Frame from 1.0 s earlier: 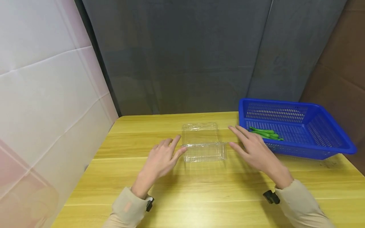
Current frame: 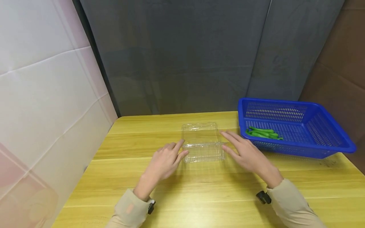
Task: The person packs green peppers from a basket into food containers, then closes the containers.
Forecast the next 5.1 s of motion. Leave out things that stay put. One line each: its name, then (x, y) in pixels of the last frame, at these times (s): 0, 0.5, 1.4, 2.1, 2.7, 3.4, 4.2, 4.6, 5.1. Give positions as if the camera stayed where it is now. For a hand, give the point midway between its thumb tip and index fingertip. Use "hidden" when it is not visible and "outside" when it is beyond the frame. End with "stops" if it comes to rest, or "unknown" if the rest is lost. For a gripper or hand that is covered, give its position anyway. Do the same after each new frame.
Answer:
left hand: (178, 146) (178, 149) (180, 151) (179, 152) (178, 149) (176, 150) (173, 150) stops
right hand: (213, 138) (211, 142) (210, 147) (211, 153) (212, 155) (212, 162) (211, 163) (210, 165) (210, 166)

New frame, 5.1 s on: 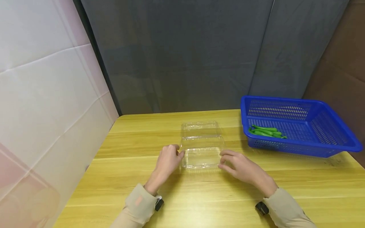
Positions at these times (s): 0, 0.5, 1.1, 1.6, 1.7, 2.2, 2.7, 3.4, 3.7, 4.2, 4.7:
right hand: (212, 165) (212, 164) (221, 152) (232, 141) (234, 139) (240, 136) (243, 135) (246, 132) (246, 131) (248, 132) (248, 135)

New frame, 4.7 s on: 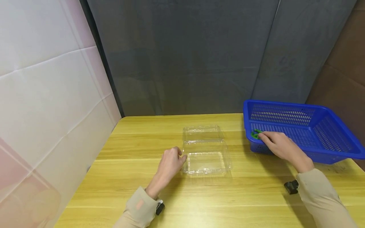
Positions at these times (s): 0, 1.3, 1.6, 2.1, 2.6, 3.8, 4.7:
right hand: (251, 139) (250, 138) (251, 137) (254, 134) (256, 135) (260, 137) (262, 137)

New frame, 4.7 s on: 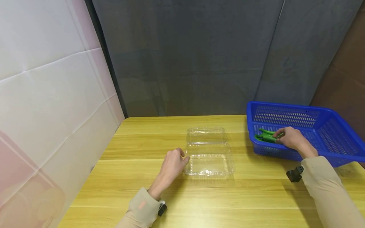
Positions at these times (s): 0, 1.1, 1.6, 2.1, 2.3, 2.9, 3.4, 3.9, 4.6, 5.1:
curved green pepper: (275, 140) (276, 130) (273, 129) (267, 130) (265, 130) (261, 130) (254, 129) (251, 130) (244, 132) (237, 135)
right hand: (266, 139) (267, 128) (262, 127) (258, 128) (256, 128) (251, 129) (245, 129) (242, 130) (235, 131) (227, 135)

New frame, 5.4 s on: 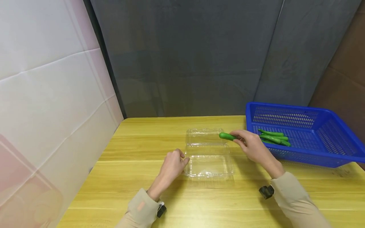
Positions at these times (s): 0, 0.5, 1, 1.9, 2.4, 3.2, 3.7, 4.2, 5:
curved green pepper: (233, 138) (228, 141) (224, 147) (219, 151) (216, 152) (211, 154) (209, 156) stops
right hand: (223, 137) (219, 141) (215, 146) (210, 151) (206, 151) (201, 155) stops

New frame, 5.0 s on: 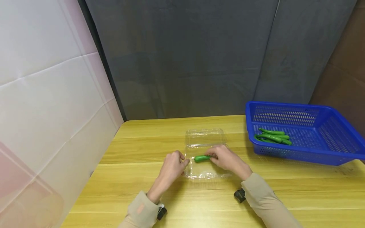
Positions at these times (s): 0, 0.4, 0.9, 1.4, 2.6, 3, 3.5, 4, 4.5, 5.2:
right hand: (200, 157) (200, 156) (201, 156) (201, 153) (220, 133) (227, 128) (236, 125) (242, 124) (247, 125) (254, 132)

